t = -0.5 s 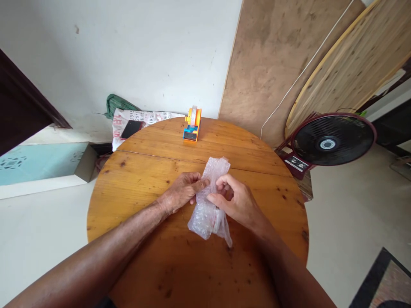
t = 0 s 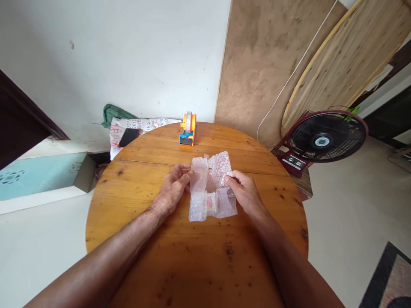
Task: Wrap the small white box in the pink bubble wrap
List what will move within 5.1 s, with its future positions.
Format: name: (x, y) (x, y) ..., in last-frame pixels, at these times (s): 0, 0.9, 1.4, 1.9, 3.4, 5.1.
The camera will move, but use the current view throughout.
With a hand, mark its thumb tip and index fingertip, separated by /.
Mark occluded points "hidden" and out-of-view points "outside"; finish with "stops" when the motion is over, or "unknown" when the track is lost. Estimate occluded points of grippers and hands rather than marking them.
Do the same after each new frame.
pink bubble wrap sheet: (211, 188) (215, 186) (208, 206) hidden (207, 205) hidden
small white box with red logo: (211, 203) (211, 203) (211, 203) (213, 196) (270, 196) (182, 220)
left hand: (197, 172)/(192, 169) (198, 190)/(206, 182) (217, 243)/(225, 250) unknown
right hand: (226, 177)/(228, 185) (238, 179)/(242, 165) (241, 181)/(236, 177) (216, 202)/(208, 201) (217, 200)/(218, 179) (187, 230)/(187, 210)

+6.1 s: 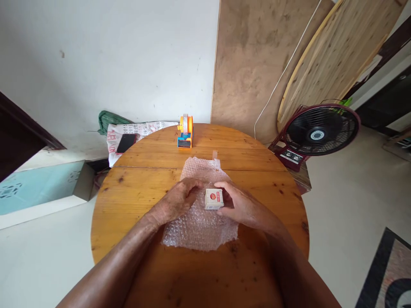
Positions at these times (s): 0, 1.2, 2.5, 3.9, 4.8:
pink bubble wrap sheet: (202, 207) (199, 206) (205, 185) (207, 188) (205, 184)
left hand: (195, 193)/(205, 190) (197, 203)/(211, 187) (210, 204)/(209, 201) (214, 197)/(206, 196) (212, 199)/(219, 193)
right hand: (222, 211)/(213, 190) (223, 212)/(214, 187) (226, 193)/(231, 203) (226, 191)/(225, 190) (217, 210)/(211, 203)

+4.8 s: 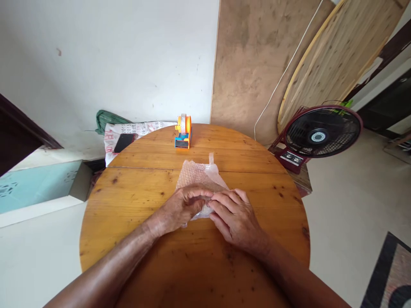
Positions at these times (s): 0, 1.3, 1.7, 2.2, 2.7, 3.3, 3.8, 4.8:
pink bubble wrap sheet: (201, 187) (206, 189) (216, 189) (217, 193) (217, 195) (215, 194) (214, 191) (207, 185)
left hand: (208, 202)/(216, 196) (198, 201)/(193, 201) (210, 205)/(208, 207) (209, 207)/(214, 207) (207, 211)/(219, 207) (208, 211)/(217, 209) (208, 212)/(219, 207) (205, 209)/(215, 201)
right hand: (213, 214)/(207, 207) (219, 213)/(204, 207) (218, 214)/(212, 211) (233, 199)/(227, 196) (230, 198)/(233, 204) (229, 201)/(231, 208) (222, 195)/(225, 201) (213, 198)/(214, 206)

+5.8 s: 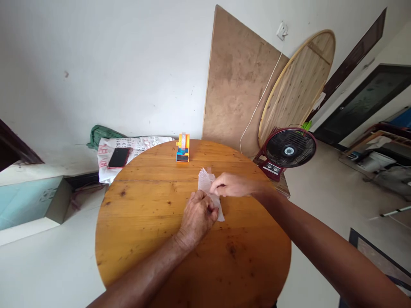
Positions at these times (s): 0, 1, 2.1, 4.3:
pink bubble wrap sheet: (210, 193) (212, 196) (211, 194) (215, 213)
left hand: (212, 208)/(212, 212) (214, 209)/(215, 203) (214, 209)/(219, 202) (208, 214)/(212, 206)
right hand: (219, 191)/(218, 198) (210, 174)/(210, 179) (207, 179)/(210, 181) (221, 219)/(222, 221)

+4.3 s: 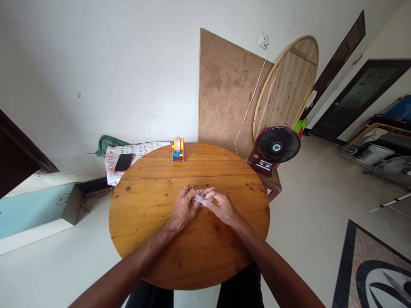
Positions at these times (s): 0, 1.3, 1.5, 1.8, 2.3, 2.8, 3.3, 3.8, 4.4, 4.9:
pink bubble wrap sheet: (202, 198) (200, 190) (202, 191) (202, 192) (201, 195) (202, 197) (199, 196) (197, 195) (195, 193) (197, 189)
left hand: (198, 201)/(201, 195) (200, 181)/(202, 187) (201, 183)/(205, 187) (205, 192)/(208, 184) (206, 194)/(207, 186) (208, 196)/(209, 190) (204, 189)/(206, 188) (199, 183)/(203, 186) (198, 182)/(202, 183) (198, 181)/(201, 178)
right hand: (205, 201)/(207, 203) (201, 193)/(200, 184) (201, 191)/(200, 185) (202, 188)/(199, 185) (207, 185)/(205, 180) (207, 184)/(205, 187) (205, 187)/(201, 189) (202, 193)/(199, 186) (203, 195)/(197, 190) (202, 195)/(202, 176)

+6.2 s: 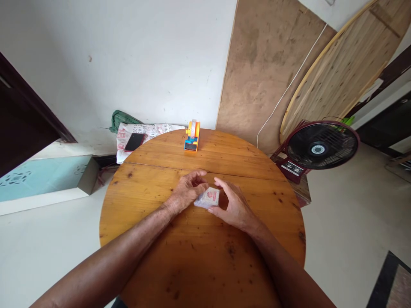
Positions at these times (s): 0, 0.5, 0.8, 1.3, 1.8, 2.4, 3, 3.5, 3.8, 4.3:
pink bubble wrap sheet: (207, 198) (209, 199) (208, 200) (208, 202) (208, 202) (208, 202) (208, 202) (209, 204) (210, 205) (217, 205)
small white box with red logo: (209, 197) (210, 197) (211, 198) (210, 201) (210, 201) (210, 201) (210, 201) (210, 201) (210, 201) (216, 210)
left hand: (212, 185)/(207, 175) (213, 187)/(210, 180) (215, 189)/(211, 182) (207, 180)/(205, 176) (207, 182)/(205, 179) (213, 192)/(212, 185) (206, 187)/(207, 183) (208, 192)/(210, 186) (212, 194)/(212, 187) (219, 209)/(218, 181)
right hand: (213, 207)/(214, 179) (216, 205)/(213, 182) (214, 206)/(212, 181) (214, 213)/(215, 179) (215, 212)/(214, 180) (215, 210)/(211, 183) (220, 197)/(219, 197) (215, 196)/(213, 200) (221, 191)/(218, 194) (234, 180)/(230, 182)

